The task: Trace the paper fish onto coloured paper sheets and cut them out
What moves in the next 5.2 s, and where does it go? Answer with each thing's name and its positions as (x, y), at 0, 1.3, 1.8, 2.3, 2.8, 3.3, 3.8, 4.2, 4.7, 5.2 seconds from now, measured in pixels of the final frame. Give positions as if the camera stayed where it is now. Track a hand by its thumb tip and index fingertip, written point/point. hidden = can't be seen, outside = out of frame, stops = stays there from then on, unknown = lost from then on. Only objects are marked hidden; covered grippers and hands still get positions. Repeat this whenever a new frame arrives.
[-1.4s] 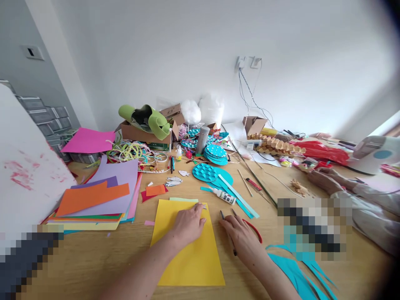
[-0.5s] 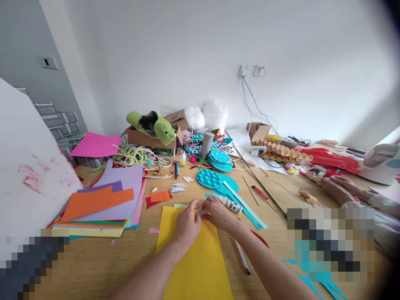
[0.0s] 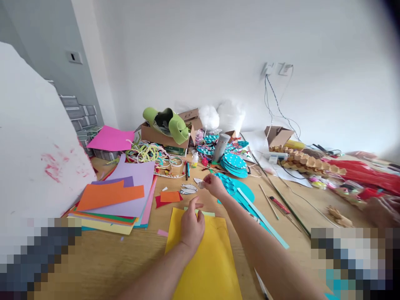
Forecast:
large yellow paper sheet: (203, 257) (203, 257) (203, 257) (202, 267) (216, 245) (244, 230) (229, 226) (202, 210) (201, 230) (206, 220)
red-handled scissors: hidden (273, 246) (238, 230) (234, 230) (264, 230) (288, 232) (284, 239) (266, 236) (258, 233) (247, 234)
left hand: (198, 213)/(198, 199) (224, 253)/(222, 247) (214, 259)/(213, 260) (213, 257)/(213, 261) outside (232, 256)/outside (196, 219)/(207, 216) (183, 211)/(177, 192) (188, 229)/(188, 206) (188, 218)/(183, 205)
right hand: (205, 184)/(203, 183) (277, 254)/(269, 244) (234, 230)/(239, 236) (231, 234)/(233, 233) (250, 224)/(253, 223) (272, 223)/(273, 226) (263, 231)/(267, 230) (251, 226)/(246, 224) (246, 223)/(238, 219) (239, 226)/(247, 231)

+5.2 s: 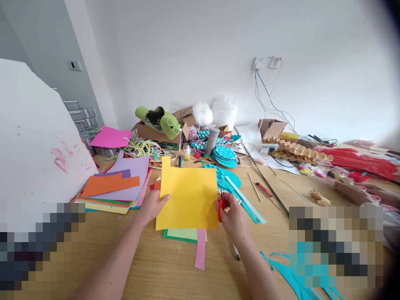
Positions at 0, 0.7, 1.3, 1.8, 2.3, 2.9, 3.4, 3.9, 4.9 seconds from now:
large yellow paper sheet: (189, 197) (172, 177) (173, 178) (178, 182) (179, 182) (179, 182) (182, 183) stops
red-handled scissors: (221, 206) (216, 215) stops
left hand: (173, 196)/(170, 187) (159, 183)/(159, 178) (161, 183)/(160, 178) (164, 186)/(165, 181) (165, 187)/(165, 181) (165, 188)/(166, 181) stops
right hand: (216, 201)/(222, 205) (204, 211)/(212, 221) (202, 212)/(210, 222) (202, 211)/(210, 220) stops

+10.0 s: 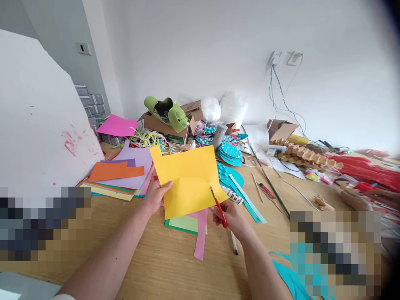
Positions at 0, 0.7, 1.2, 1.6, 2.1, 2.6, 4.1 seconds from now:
large yellow paper sheet: (189, 181) (191, 188) (192, 190) stops
red-handled scissors: (220, 209) (260, 211) (250, 211) (249, 210) (249, 212) (248, 211) (240, 212)
right hand: (206, 208)/(214, 216) (246, 214)/(267, 218) (236, 217)/(256, 218) (235, 216)/(255, 217) (236, 219)/(255, 216) (239, 222)/(253, 215) (231, 221)/(246, 218)

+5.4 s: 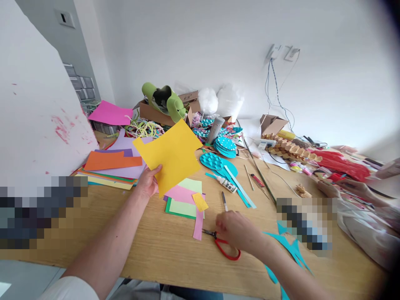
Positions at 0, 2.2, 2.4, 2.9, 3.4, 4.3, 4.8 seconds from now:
large yellow paper sheet: (172, 156) hidden (116, 155) (116, 161) stops
red-handled scissors: (223, 243) (219, 235) stops
right hand: (218, 226)/(222, 233) (224, 172)/(219, 177) (226, 181)/(223, 185) (203, 201)/(202, 198) (197, 201)/(197, 195) (190, 186)/(190, 183) (185, 162)/(184, 161)

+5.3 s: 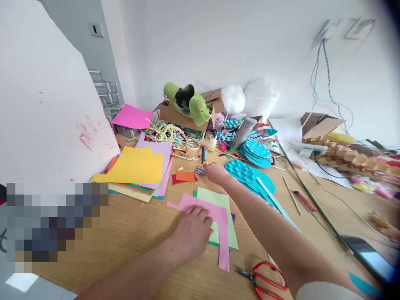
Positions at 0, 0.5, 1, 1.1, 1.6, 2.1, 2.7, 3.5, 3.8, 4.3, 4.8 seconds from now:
white paper fish: (201, 169) (208, 165) (222, 197) (221, 200) (216, 217) (220, 217) (219, 216) (219, 214) (214, 213) (222, 215) (221, 223)
left hand: (212, 230)/(213, 224) (212, 230)/(213, 225) (212, 230)/(214, 225) (212, 230)/(214, 226) (212, 231)/(217, 224) (211, 230)/(217, 222) (209, 228)/(217, 221) (210, 230)/(218, 222) (210, 229)/(216, 222) (213, 228)/(217, 220) (211, 222)/(211, 228)
right hand: (210, 172)/(206, 171) (212, 166)/(209, 164) (231, 204)/(225, 203) (230, 215)/(223, 214) (224, 222)/(215, 217) (223, 222)/(218, 210) (225, 220)/(220, 209) (228, 214)/(223, 208) (226, 221)/(213, 206) (225, 217)/(223, 218) (230, 215)/(229, 218)

